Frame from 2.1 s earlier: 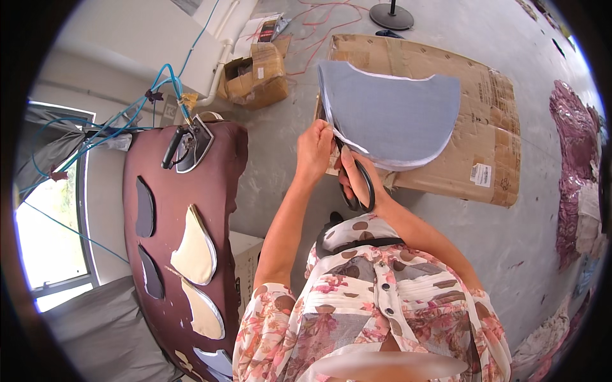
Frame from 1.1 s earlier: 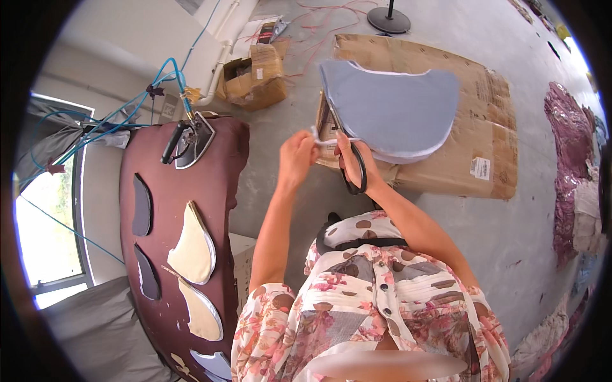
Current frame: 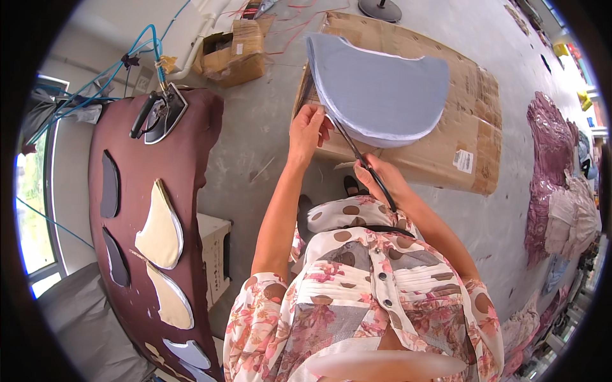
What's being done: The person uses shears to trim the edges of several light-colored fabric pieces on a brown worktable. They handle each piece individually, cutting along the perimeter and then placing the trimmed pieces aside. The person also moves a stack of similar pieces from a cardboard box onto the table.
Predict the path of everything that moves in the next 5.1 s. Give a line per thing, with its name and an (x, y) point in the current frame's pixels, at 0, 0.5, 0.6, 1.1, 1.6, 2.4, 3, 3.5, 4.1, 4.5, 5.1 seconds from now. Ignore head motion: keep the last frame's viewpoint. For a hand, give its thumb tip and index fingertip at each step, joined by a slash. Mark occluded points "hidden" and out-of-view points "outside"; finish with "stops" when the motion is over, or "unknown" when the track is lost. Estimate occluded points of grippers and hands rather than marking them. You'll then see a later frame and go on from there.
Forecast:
black-handled shears: (364, 163) (355, 153) (352, 153) (338, 142) (327, 134) (335, 189) (396, 190) (423, 199) (440, 198) (480, 153) (471, 135)
left hand: (321, 106)/(326, 116) (324, 111)/(330, 119) (324, 112)/(331, 120) (326, 110)/(329, 119) (325, 111)/(329, 118) (306, 167)/(303, 171) (307, 104)/(297, 94) (330, 81)/(308, 67) (326, 85)/(308, 76) (314, 90)/(311, 86) (316, 86)/(311, 83)
right hand: (354, 170)/(364, 173) (343, 151)/(359, 153) (342, 154)/(361, 154) (340, 139)/(353, 151) (335, 125)/(340, 149) (333, 191)/(350, 184) (381, 194)/(389, 190) (390, 200)/(396, 190) (420, 202)/(420, 188) (462, 145)/(464, 138) (469, 144)/(474, 125)

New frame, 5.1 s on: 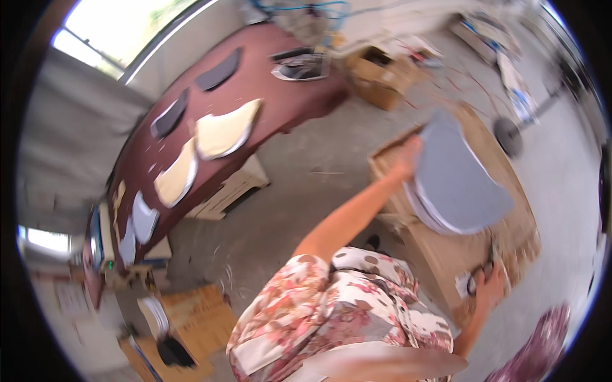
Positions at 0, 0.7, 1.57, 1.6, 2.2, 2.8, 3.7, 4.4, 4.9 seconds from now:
black-handled shears: (490, 263) (507, 273) (155, 226) (151, 227) (109, 265) (102, 257) stops
stack of light blue fabric pieces: (127, 244) (127, 244) (127, 244) (127, 244) (127, 244) (127, 244) (127, 244) (120, 239) (150, 226)
left hand: (416, 141)/(414, 138) (255, 185)/(258, 181) (167, 220)/(172, 213) (163, 223)/(168, 216) (115, 269)/(114, 268) (104, 258)/(104, 258) (120, 252)/(121, 250) (123, 247)/(127, 246) (141, 216)/(142, 215)
right hand: (482, 275)/(498, 263) (519, 265)/(520, 266) (171, 220)/(160, 213) (169, 218)/(160, 212) (135, 215)/(131, 214) (135, 231)/(135, 229) (142, 243)/(149, 238) (120, 238)/(123, 235) (153, 229)/(161, 227)

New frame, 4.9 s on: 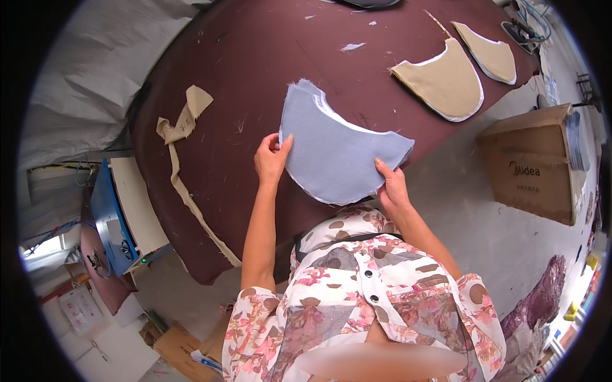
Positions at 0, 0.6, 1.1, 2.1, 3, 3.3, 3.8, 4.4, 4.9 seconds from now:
stack of light blue fabric pieces: (335, 155) (335, 149) (333, 152) (547, 158) (589, 149) (578, 142) (584, 141) (584, 141) hidden
stack of beige fabric pieces: (489, 55) (489, 55) (489, 55) (489, 55) (489, 55) (489, 55) (489, 55) (475, 58) (488, 56)
left hand: (291, 137)/(277, 135) (305, 115)/(281, 103) (311, 119)/(308, 106) (553, 126)/(552, 108) (588, 123)/(583, 119) (575, 120)/(570, 116) (562, 113)/(563, 104) (453, 54)/(436, 44) (464, 38)/(455, 38)
right hand: (376, 158)/(377, 153) (372, 159)/(372, 156) (376, 181)/(383, 187) (541, 187)/(538, 178) (597, 171)/(592, 170) (585, 161)/(581, 165) (588, 164)/(589, 164) (492, 57)/(489, 57) (501, 48)/(494, 41)

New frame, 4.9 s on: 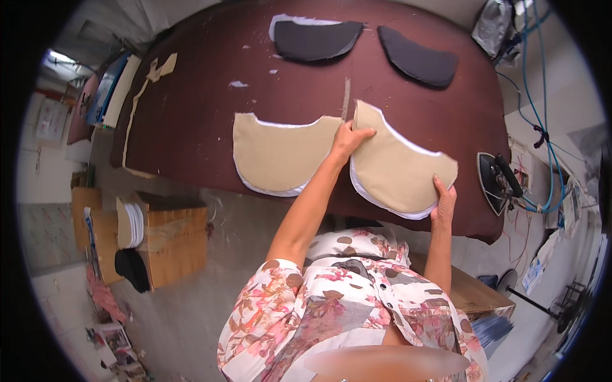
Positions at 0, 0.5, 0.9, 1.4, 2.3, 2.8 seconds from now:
stack of beige fabric pieces: (397, 170) (284, 150) (287, 151) (286, 151) (125, 228) (131, 223)
left hand: (371, 131)/(368, 128) (250, 133)/(247, 129) (259, 136)/(241, 130) (257, 140)/(259, 137) (124, 242)/(127, 244) (133, 240)/(132, 244)
right hand: (434, 176)/(439, 166) (323, 141)/(343, 120) (330, 144)/(353, 127) (333, 141)/(344, 138) (124, 203)/(125, 196) (133, 201)/(132, 191)

